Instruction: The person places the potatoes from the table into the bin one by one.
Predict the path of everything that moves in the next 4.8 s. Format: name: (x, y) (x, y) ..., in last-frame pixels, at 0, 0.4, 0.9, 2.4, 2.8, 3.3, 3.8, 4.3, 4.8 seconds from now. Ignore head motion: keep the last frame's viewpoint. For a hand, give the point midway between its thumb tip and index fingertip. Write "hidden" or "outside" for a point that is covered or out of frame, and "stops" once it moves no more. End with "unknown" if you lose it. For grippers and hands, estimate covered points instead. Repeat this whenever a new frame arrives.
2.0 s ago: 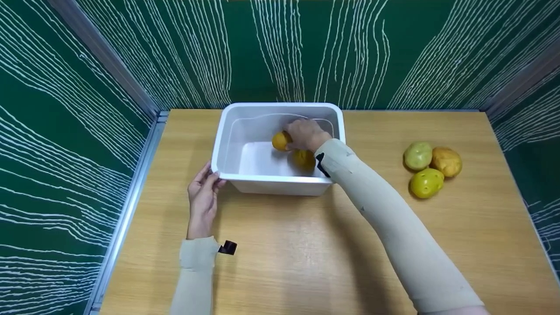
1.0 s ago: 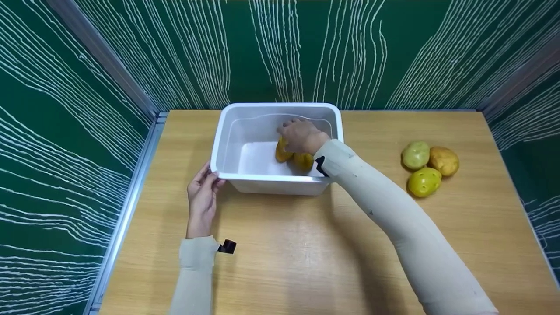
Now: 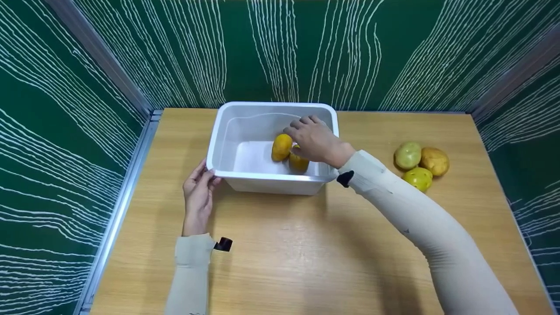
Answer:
right hand: (298, 140) (310, 139) (335, 136) (377, 154) (388, 160) (401, 169) (409, 179) (419, 181) (422, 182)

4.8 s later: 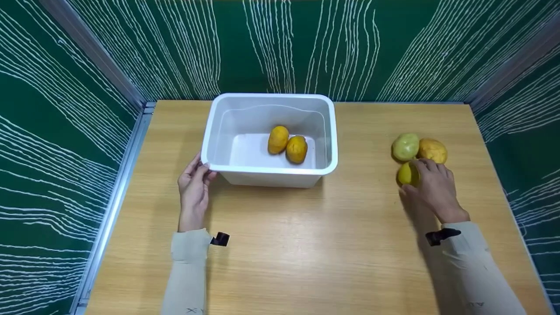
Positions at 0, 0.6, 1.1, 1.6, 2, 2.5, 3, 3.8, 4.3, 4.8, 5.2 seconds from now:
bright greenish-yellow spotted potato: (410, 174) (410, 174) (410, 174) (409, 175) (409, 174) (408, 175) (404, 177) (400, 169) (397, 163) (394, 158) (391, 153)
right hand: (420, 173) (421, 172) (419, 171) (422, 172) (426, 173) (423, 174) (421, 177) (416, 168) (414, 162) (411, 157) (409, 153)

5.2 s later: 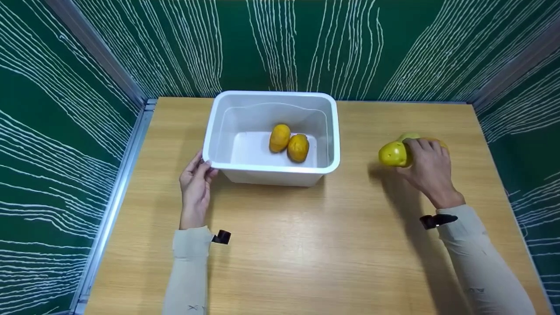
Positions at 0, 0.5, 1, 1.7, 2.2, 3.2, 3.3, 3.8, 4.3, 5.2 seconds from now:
bright greenish-yellow spotted potato: (395, 154) (391, 150) (387, 145) (379, 141) (371, 136) (356, 128) (356, 129) (352, 125) (342, 121) (318, 124)
right hand: (411, 153) (408, 149) (403, 145) (394, 139) (388, 135) (371, 127) (371, 126) (368, 122) (355, 119) (332, 122)

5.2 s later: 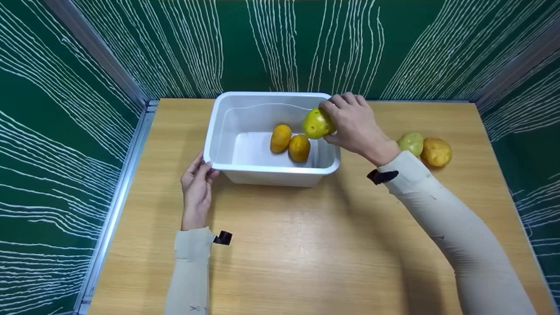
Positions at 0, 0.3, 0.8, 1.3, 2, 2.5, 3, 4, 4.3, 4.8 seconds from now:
bright greenish-yellow spotted potato: (319, 123) (314, 125) (307, 129) (305, 133) (302, 141) (302, 145) (301, 147) (298, 152) (296, 153) (295, 158)
right hand: (333, 121) (328, 123) (321, 127) (319, 132) (319, 139) (320, 145) (319, 145) (311, 148) (312, 152) (307, 155)

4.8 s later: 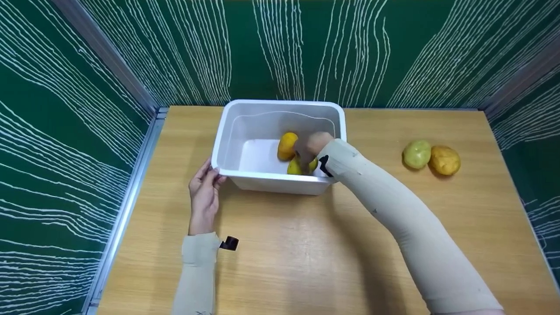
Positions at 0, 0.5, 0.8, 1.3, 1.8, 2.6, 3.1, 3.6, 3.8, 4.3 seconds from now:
right hand: (312, 163) (314, 163) (314, 155) (331, 128) (368, 119) (405, 139) (411, 146) (414, 151) (414, 152) (419, 155)

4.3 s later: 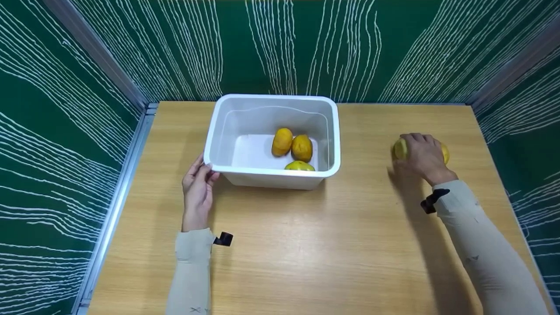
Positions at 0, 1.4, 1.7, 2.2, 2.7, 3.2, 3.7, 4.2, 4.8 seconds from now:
pale green potato: (403, 149) (405, 146) (406, 147) (406, 149) (403, 147) (391, 136) (379, 129) (368, 120) (357, 112)
right hand: (410, 148) (417, 147) (417, 148) (416, 150) (414, 148) (402, 137) (391, 131) (380, 120) (370, 114)

